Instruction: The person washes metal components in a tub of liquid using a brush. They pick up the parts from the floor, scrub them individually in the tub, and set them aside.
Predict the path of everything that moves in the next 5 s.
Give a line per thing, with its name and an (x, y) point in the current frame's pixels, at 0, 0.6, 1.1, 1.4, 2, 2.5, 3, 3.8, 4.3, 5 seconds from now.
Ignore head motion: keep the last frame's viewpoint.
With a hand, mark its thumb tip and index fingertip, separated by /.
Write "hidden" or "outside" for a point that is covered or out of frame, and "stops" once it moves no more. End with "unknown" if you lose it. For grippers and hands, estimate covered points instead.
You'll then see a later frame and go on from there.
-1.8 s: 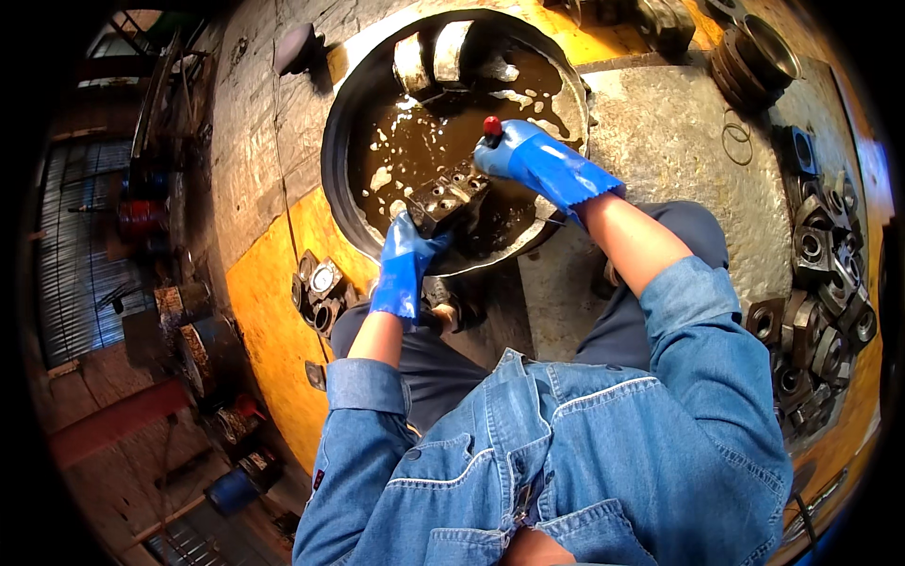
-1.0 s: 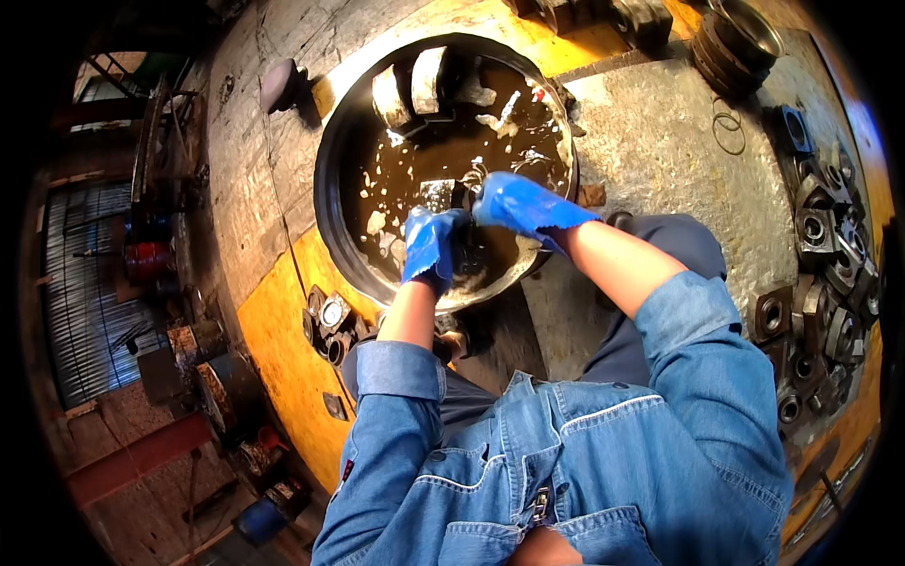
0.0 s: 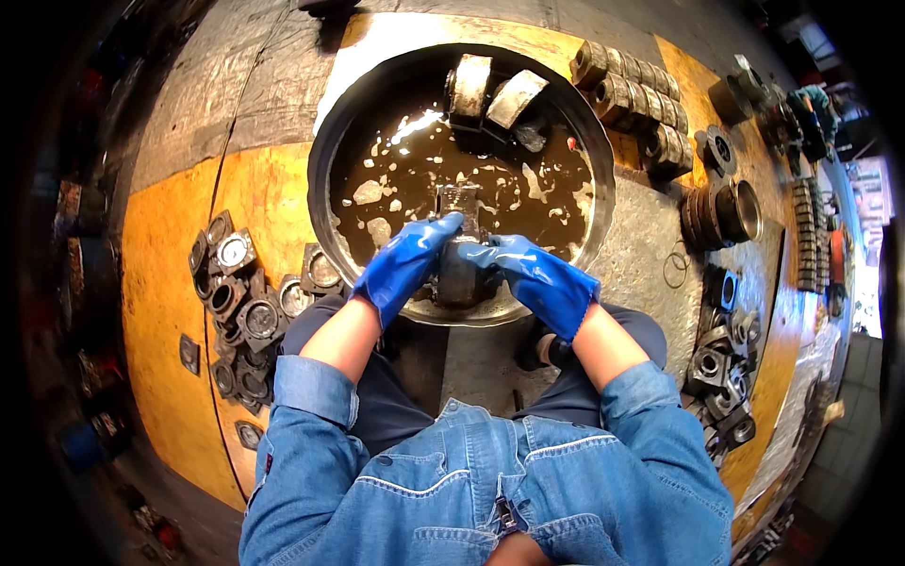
dark metal housing block: (458, 255) (485, 261) (484, 297) (484, 304) (482, 308) (487, 301) (482, 301) (495, 292) stops
left hand: (454, 222)/(466, 229) (448, 230)/(462, 196) (459, 257)/(474, 216) (456, 254)/(479, 224) (451, 276)/(468, 230) (462, 256)/(481, 220) (462, 270)/(480, 228) (462, 225)/(493, 214) stops
right hand: (473, 253)/(461, 255) (471, 231)/(478, 237) (464, 272)/(492, 281) (465, 282)/(493, 284) (472, 281)/(502, 280) (468, 280)/(503, 280) (468, 277)/(496, 278) (476, 268)/(499, 269) (477, 274)/(520, 248) (479, 274)/(514, 266)

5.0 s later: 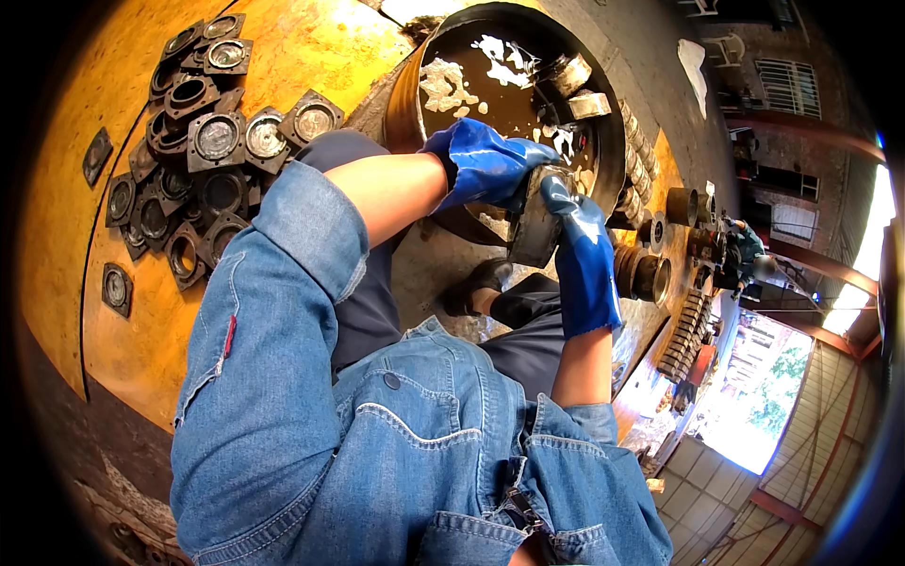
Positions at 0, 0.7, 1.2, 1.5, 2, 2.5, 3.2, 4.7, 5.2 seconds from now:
left hand: (552, 158)/(563, 164) (552, 175)/(564, 170) (554, 157)/(564, 168) (557, 158)/(565, 169) (554, 154)/(564, 167) (556, 155)/(566, 171) (553, 169)/(565, 167) (549, 193)/(565, 169) (552, 175)/(566, 170)

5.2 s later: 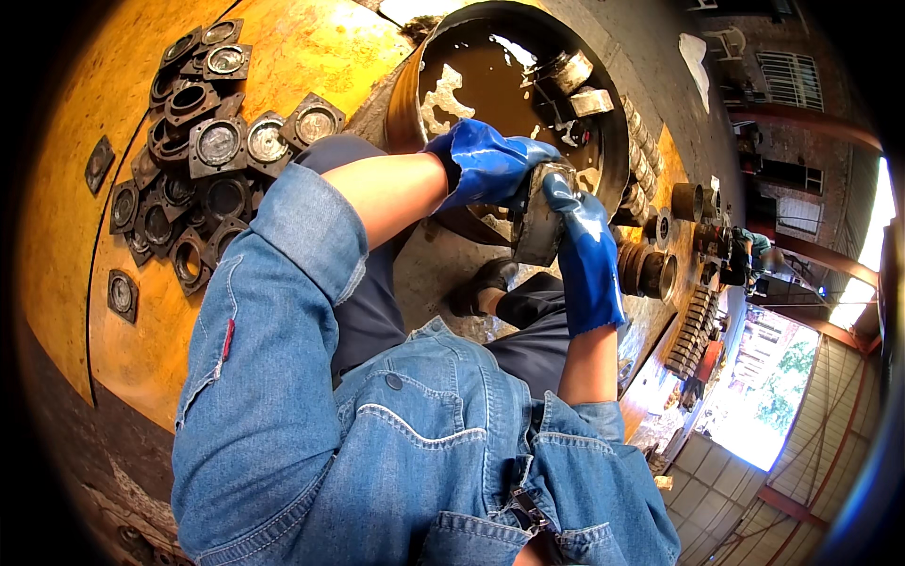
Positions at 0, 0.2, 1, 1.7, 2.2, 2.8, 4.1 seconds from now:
dark metal housing block: (540, 215) (542, 216) (541, 216) (541, 217) (540, 216) (542, 216) (525, 163)
left hand: (556, 175)/(570, 170) (556, 174)/(569, 171) (555, 171)/(568, 167) (552, 176)/(568, 166) (549, 182)/(569, 165) (543, 201)/(570, 166) (497, 123)/(505, 149)
right hand: (563, 186)/(557, 209) (563, 186)/(556, 207) (563, 186)/(556, 205) (567, 190)/(559, 211) (564, 187)/(558, 211) (561, 184)/(558, 210) (523, 192)/(530, 188)

